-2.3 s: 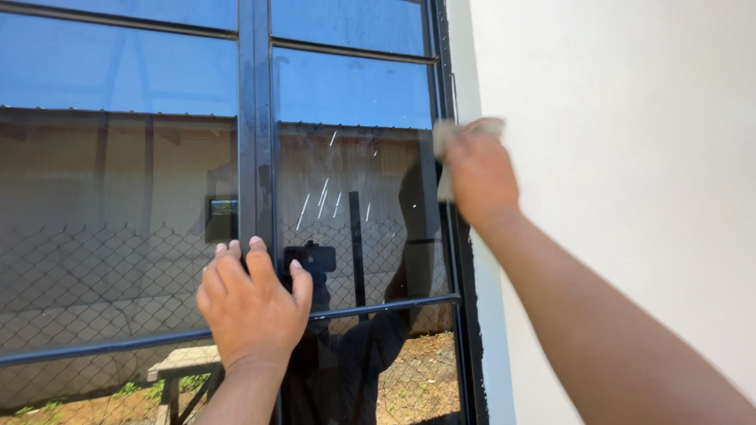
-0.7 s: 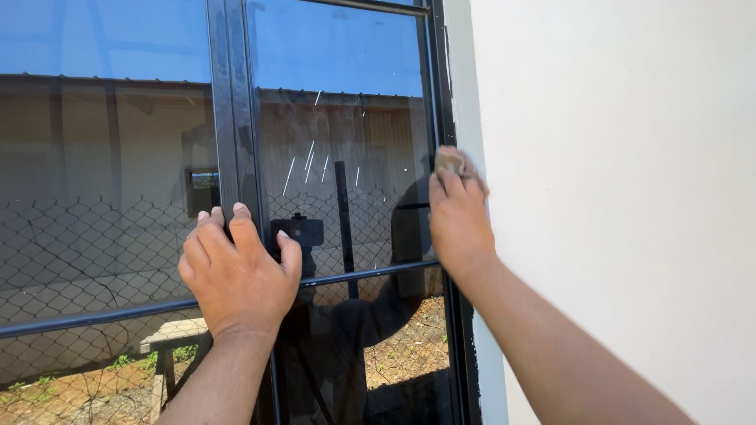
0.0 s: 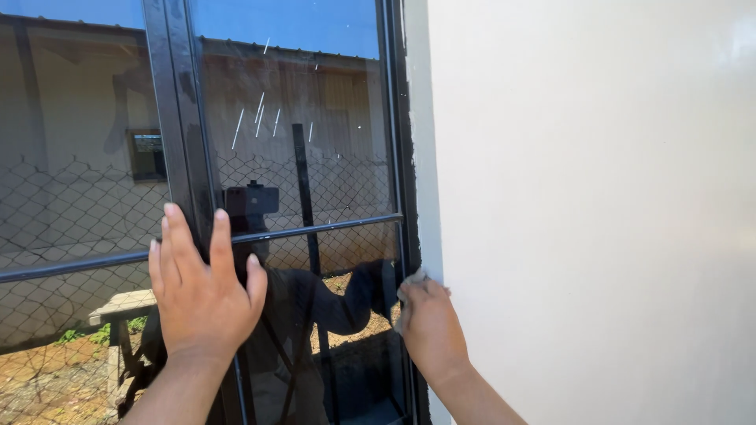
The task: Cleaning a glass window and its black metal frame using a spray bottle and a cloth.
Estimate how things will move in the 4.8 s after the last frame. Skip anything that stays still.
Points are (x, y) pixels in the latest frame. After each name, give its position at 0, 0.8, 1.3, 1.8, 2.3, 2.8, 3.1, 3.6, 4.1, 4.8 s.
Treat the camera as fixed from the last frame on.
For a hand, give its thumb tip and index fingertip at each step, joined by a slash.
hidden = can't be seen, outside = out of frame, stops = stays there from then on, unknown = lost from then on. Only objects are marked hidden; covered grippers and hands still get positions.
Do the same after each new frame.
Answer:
gray cleaning cloth: (411, 297) (425, 404) (372, 209) (354, 173) (265, 173) (376, 194) (374, 170) (250, 124) (206, 176) (189, 61)
left hand: (251, 262)/(215, 210) (279, 313)/(259, 269) (236, 221)/(193, 173) (232, 201)/(197, 158) (230, 204)/(199, 159) (236, 215)/(205, 171) (238, 222)/(207, 177) (220, 218)/(176, 179) (196, 221)/(143, 190) (229, 223)/(178, 194)
right hand: (410, 305)/(403, 290) (427, 416)/(417, 400) (361, 216)/(360, 200) (350, 201)/(337, 178) (268, 218)/(237, 183) (360, 215)/(365, 183) (346, 191)/(371, 158) (222, 160)/(219, 117) (200, 234)/(177, 202) (161, 91)/(148, 51)

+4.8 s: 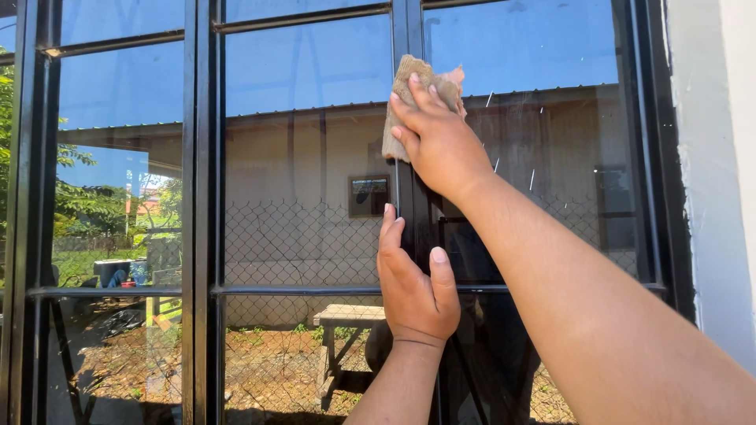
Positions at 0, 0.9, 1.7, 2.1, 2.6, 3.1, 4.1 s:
gray cleaning cloth: (419, 100) (666, 220) (684, 233) (662, 150) (525, 106) (579, 87) (618, 383)
left hand: (438, 251)/(398, 219) (459, 256)/(432, 228) (470, 272)/(441, 232) (484, 285)/(471, 230) (466, 273)/(446, 215) (454, 276)/(434, 227) (408, 344)/(373, 301)
right hand: (395, 129)/(390, 96) (660, 268)/(654, 213) (672, 281)/(663, 229) (625, 186)/(639, 156) (483, 145)/(487, 108) (546, 116)/(553, 69) (661, 371)/(620, 332)

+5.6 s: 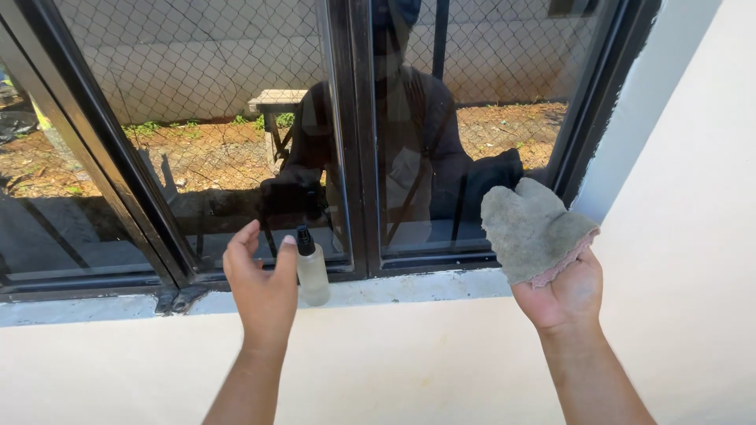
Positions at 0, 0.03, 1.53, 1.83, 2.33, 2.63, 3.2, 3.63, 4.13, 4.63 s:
gray cleaning cloth: (535, 233) (536, 235) outside outside outside outside outside outside outside outside
frosted spray bottle with black nozzle: (312, 269) (312, 269) (701, 350) outside outside outside outside outside outside outside
left hand: (289, 240)/(258, 222) (295, 244)/(262, 225) (624, 303)/(583, 250) (718, 326)/(675, 264) outside outside outside outside outside outside
right hand: (573, 222)/(539, 191) (575, 224)/(540, 194) outside outside unknown

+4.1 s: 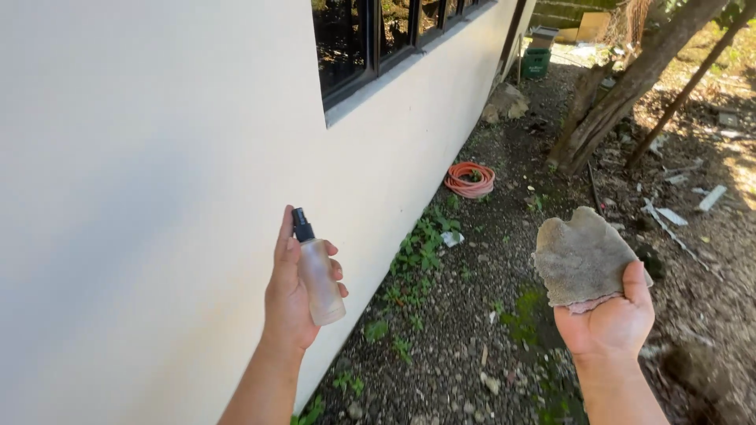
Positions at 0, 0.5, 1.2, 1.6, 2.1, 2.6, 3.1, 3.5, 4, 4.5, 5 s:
gray cleaning cloth: (586, 260) (554, 243) (219, 368) outside outside outside outside outside outside outside outside
frosted spray bottle with black nozzle: (318, 270) (310, 267) hidden hidden hidden hidden hidden hidden outside outside outside
left hand: (291, 238)/(287, 209) (276, 235)/(267, 197) unknown
right hand: (640, 262)/(608, 227) (613, 243)/(572, 203) (281, 339)/(230, 296) outside outside outside outside outside outside outside outside

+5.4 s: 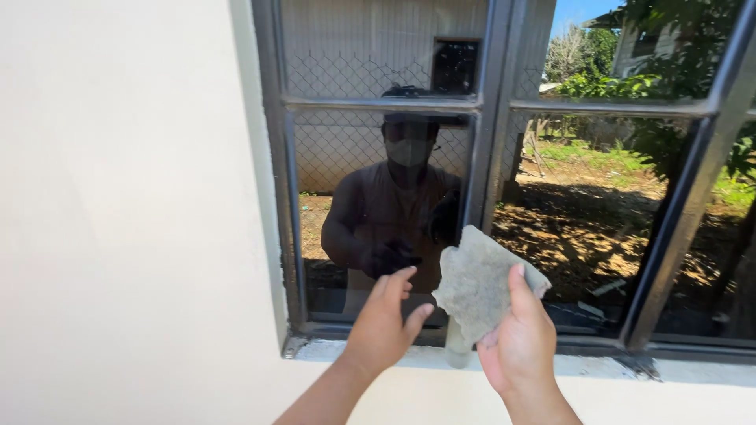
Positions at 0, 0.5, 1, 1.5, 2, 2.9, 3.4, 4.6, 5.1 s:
gray cleaning cloth: (484, 283) (445, 168) (421, 205) (459, 111) (436, 256) (422, 317) (373, 318) (467, 319) (589, 354)
frosted spray bottle with black nozzle: (457, 342) (457, 342) (457, 342) (457, 342) (457, 342) (457, 342) (457, 342) (457, 342) (523, 331)
left hand: (431, 311)/(411, 269) (328, 219)/(336, 192) (385, 206)/(393, 180) (409, 200)/(421, 165) (401, 254)/(403, 215) (377, 297)/(377, 257) (314, 293)/(319, 256) (322, 284)/(331, 252) (537, 357)/(502, 328)
right hand: (520, 269)/(497, 252) (467, 154)/(455, 140) (404, 255)/(401, 209) (426, 163)/(430, 120) (412, 295)/(409, 275) (407, 346)/(405, 332) (364, 346)/(362, 339) (456, 335)/(454, 331) (623, 350)/(616, 332)

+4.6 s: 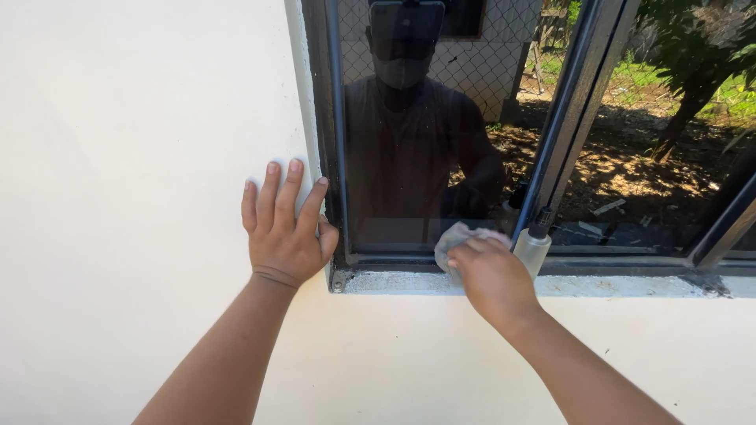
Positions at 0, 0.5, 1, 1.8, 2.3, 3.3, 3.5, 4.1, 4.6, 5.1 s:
gray cleaning cloth: (468, 246) (590, 272) (552, 274) (498, 249) (496, 257) (580, 302) (579, 300) (578, 292) (521, 256) (450, 263)
frosted spray bottle with black nozzle: (532, 248) (528, 254) (428, 248) (382, 247) (394, 247) (513, 276) (512, 273) (469, 260) (428, 248) (403, 257)
left hand: (315, 218)/(322, 182) (537, 279)/(501, 253) (435, 266)/(407, 241) (390, 267)/(363, 238) (401, 255)/(378, 231) (492, 291)/(493, 238) (488, 287)/(487, 233) (485, 280)/(494, 225) (415, 255)/(391, 206) (398, 264)/(371, 222)
right hand: (457, 262)/(454, 258) (625, 267)/(619, 250) (557, 271)/(555, 254) (500, 273)/(491, 263) (494, 261)/(496, 253) (599, 293)/(593, 287) (598, 292)/(593, 286) (589, 283)/(584, 277) (499, 264)/(497, 261) (439, 284)/(434, 274)

